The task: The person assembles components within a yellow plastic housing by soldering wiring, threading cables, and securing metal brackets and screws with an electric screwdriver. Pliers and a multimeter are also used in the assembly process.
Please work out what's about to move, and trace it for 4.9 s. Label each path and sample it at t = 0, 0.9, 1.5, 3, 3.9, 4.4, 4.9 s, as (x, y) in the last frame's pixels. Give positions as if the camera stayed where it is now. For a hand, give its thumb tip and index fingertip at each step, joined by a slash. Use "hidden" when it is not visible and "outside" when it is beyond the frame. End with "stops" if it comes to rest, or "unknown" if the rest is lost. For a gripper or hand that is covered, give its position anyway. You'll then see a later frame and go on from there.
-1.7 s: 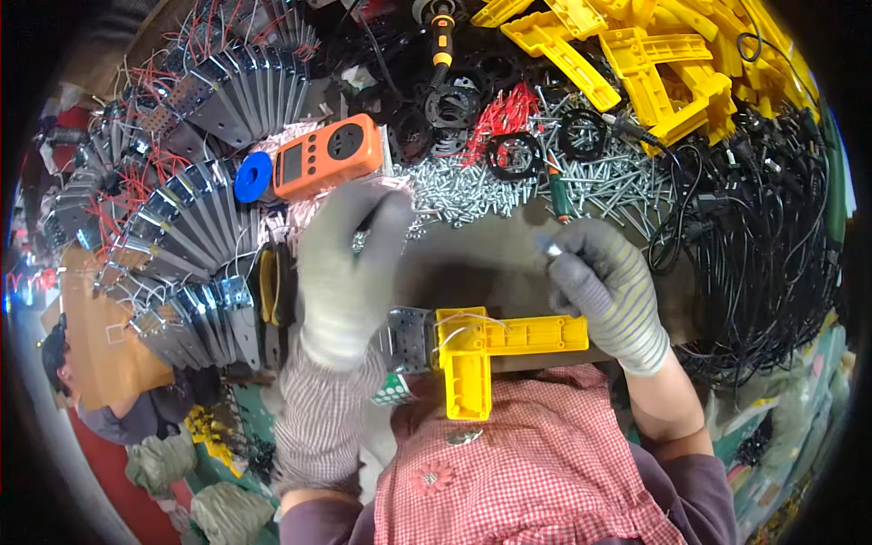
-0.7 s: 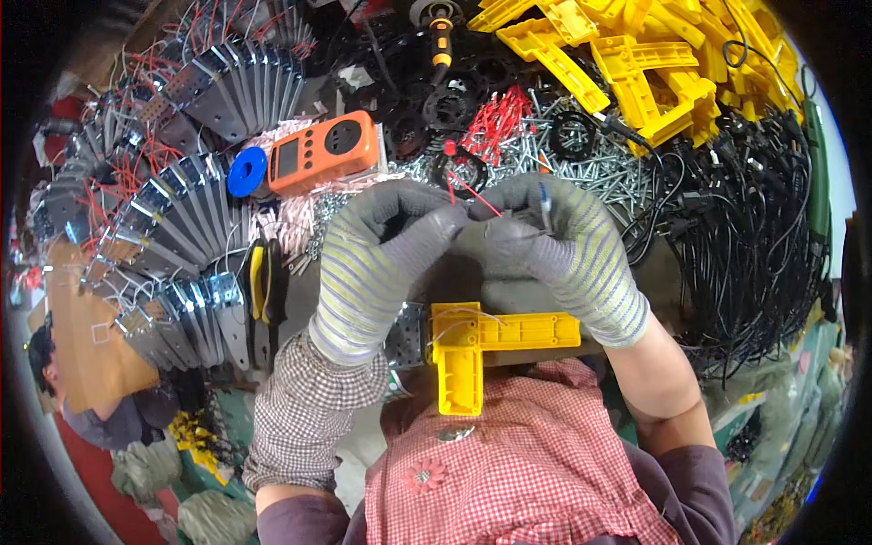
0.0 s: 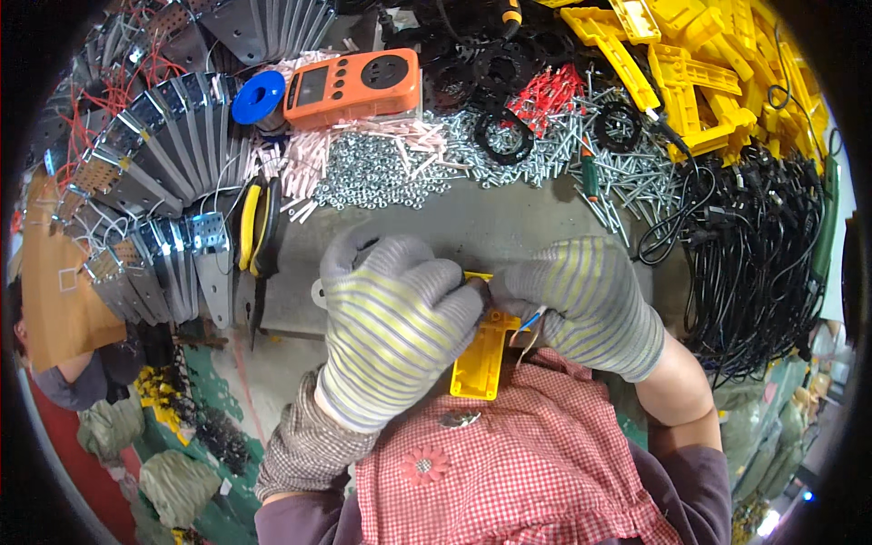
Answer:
red indicator light with red leads: hidden (428, 261) (501, 304) (446, 314) (439, 327) (451, 318) (445, 319)
black power cord: (654, 248) (632, 249) (652, 249) (641, 259) (643, 257) (640, 260) (637, 266)
left hand: (460, 320)/(464, 300) (422, 276)/(406, 268) (487, 322)/(486, 305) (494, 309)/(482, 288) (482, 314)/(477, 298) (493, 315)/(487, 299) (444, 357)/(429, 281)
right hand: (518, 307)/(499, 289) (495, 333)/(498, 310) (522, 317)/(533, 295) (524, 306)/(525, 282) (521, 309)/(526, 290) (521, 328)/(522, 311) (521, 349)/(522, 318)

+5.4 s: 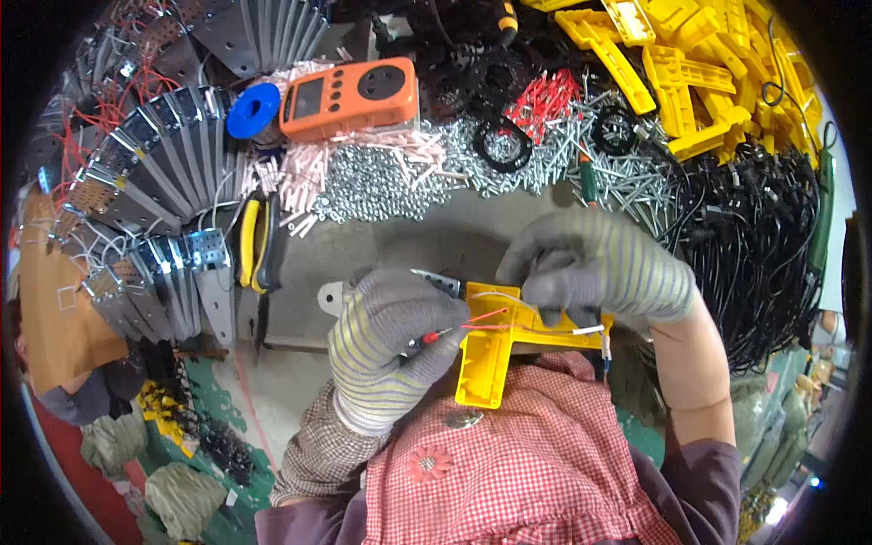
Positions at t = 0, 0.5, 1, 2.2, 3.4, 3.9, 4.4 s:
yellow plastic housing with metal blade: (493, 322) (500, 362) (510, 332) (491, 333) stops
red indicator light with red leads: (452, 330) (486, 328) (488, 319) (506, 303) (490, 310) (490, 310) (497, 308)
black power cord: (608, 341) (662, 281) (593, 327) (591, 354) (645, 275) (647, 275) (655, 279)
left hand: (458, 335)/(456, 314) (487, 351)/(481, 318) (485, 329)/(473, 312) (513, 316)/(512, 297) (507, 322)/(504, 304) (507, 319)/(508, 303) (512, 325)/(506, 303)
right hand: (524, 295)/(516, 283) (517, 346)/(526, 326) (567, 264)/(573, 253) (542, 303)/(541, 295) (538, 320)/(541, 312) (548, 319)/(559, 312) (534, 328)/(544, 314)

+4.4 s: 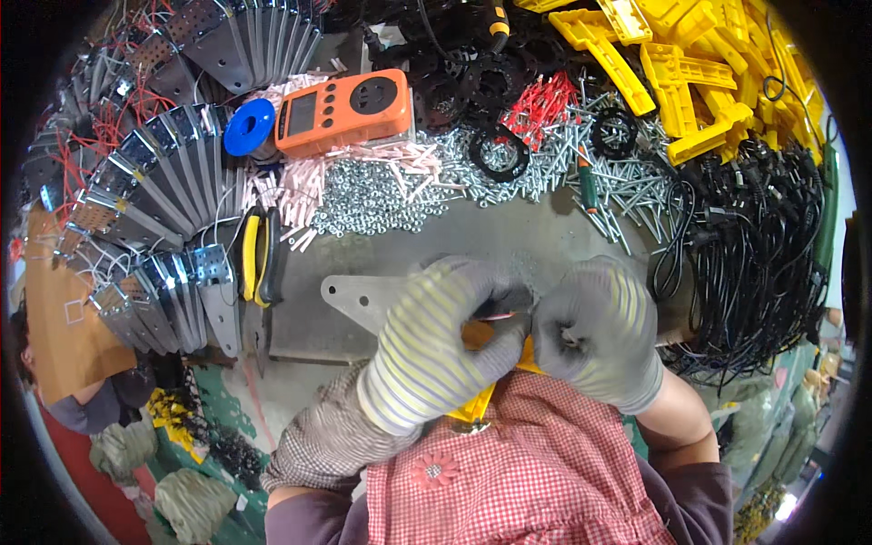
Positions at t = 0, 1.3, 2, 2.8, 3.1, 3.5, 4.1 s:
black power cord: (662, 283) (628, 334) stops
black and orange soldering iron: (499, 26) (647, 166) (622, 206) (684, 213) (706, 247) (629, 261) (631, 256)
piece of solder wire: hidden (493, 293) (500, 287) (463, 308) (480, 336) (488, 335) (495, 326)
left hand: (513, 332)/(506, 310) (459, 280)/(468, 273) (463, 274)/(474, 269) (448, 313)/(450, 297) (460, 336)/(462, 324) (462, 332)/(470, 321) (468, 325)/(474, 314)
right hand: (536, 335)/(546, 320) (679, 110)/(669, 100) (656, 149)/(632, 144) (741, 168)/(702, 148) (776, 245)/(739, 173) (675, 206)/(654, 176) (677, 203)/(658, 172)

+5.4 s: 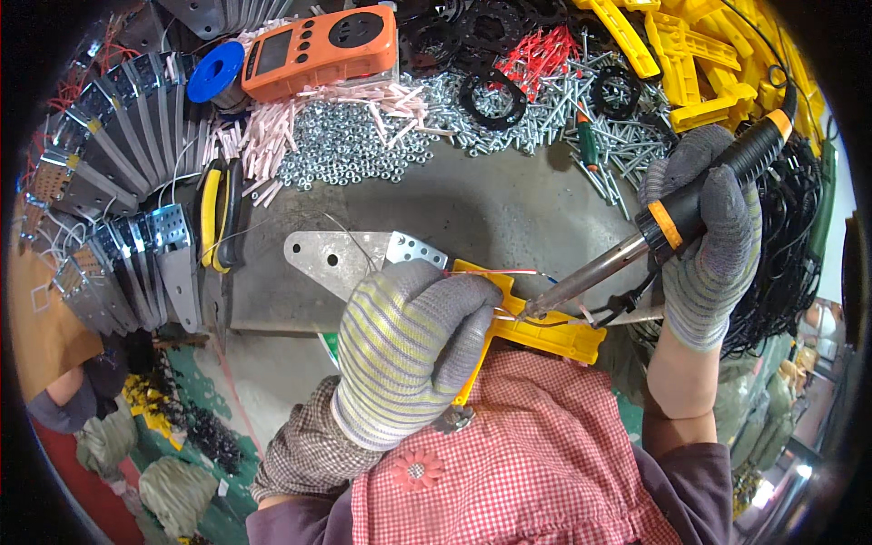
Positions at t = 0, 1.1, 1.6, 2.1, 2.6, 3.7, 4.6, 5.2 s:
yellow plastic housing with metal blade: (501, 324) (501, 324) (501, 324) (501, 324) (521, 320) (539, 335) (500, 328) (502, 324)
red indicator light with red leads: (496, 271) hidden hidden (525, 283) (491, 307) (504, 306) (502, 315) hidden
black power cord: (623, 302) (623, 302) (623, 302) (572, 307) (592, 300) (587, 296) (624, 326) (624, 326)
black and orange soldering iron: (661, 226) outside outside outside stops
piece of solder wire: (499, 311) hidden hidden (416, 186) stops
green and orange screwdriver: (587, 140) (587, 140) (587, 140) (587, 140) (587, 140) (587, 140) (587, 140) (683, 184)
left hand: (469, 311)/(474, 296) (378, 171)/(381, 154) (389, 184)/(388, 162) (508, 299)/(519, 272) (508, 330)/(508, 294) (509, 320)/(510, 294) (475, 307)/(509, 281) (473, 306)/(510, 253)
right hand: (720, 187)/(693, 133) (625, 7)/outside outside (596, 316)/(604, 307) (581, 305)/(593, 280) (539, 321)/(544, 297) (576, 271)/(589, 209) (666, 188)/(700, 170)

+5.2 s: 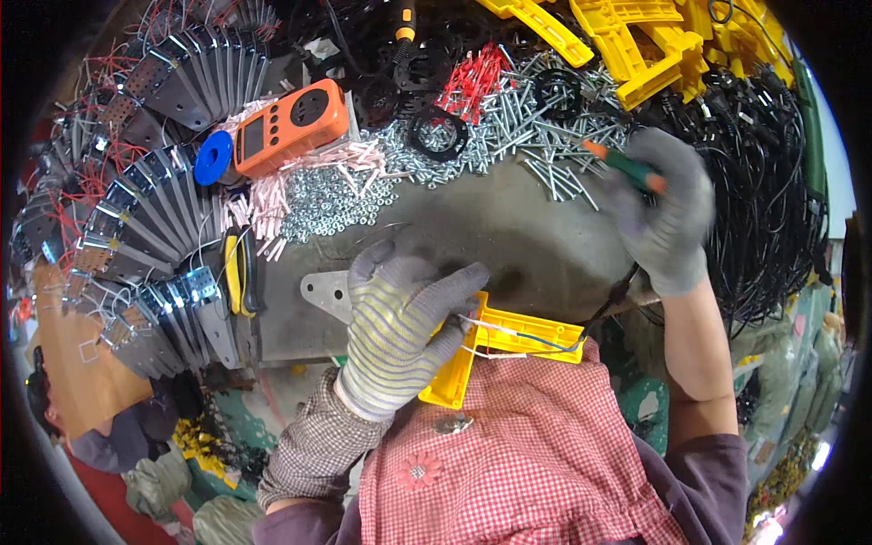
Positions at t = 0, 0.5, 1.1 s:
yellow plastic housing with metal blade: (482, 331) (482, 331) (374, 436)
green and orange screwdriver: (624, 165) (584, 327) hidden
left hand: (451, 319)/(469, 269) (466, 318)/(482, 277) (444, 435)/(496, 421)
right hand: (608, 175)/(627, 148) (559, 348)/(566, 328) (544, 338)/(529, 304)

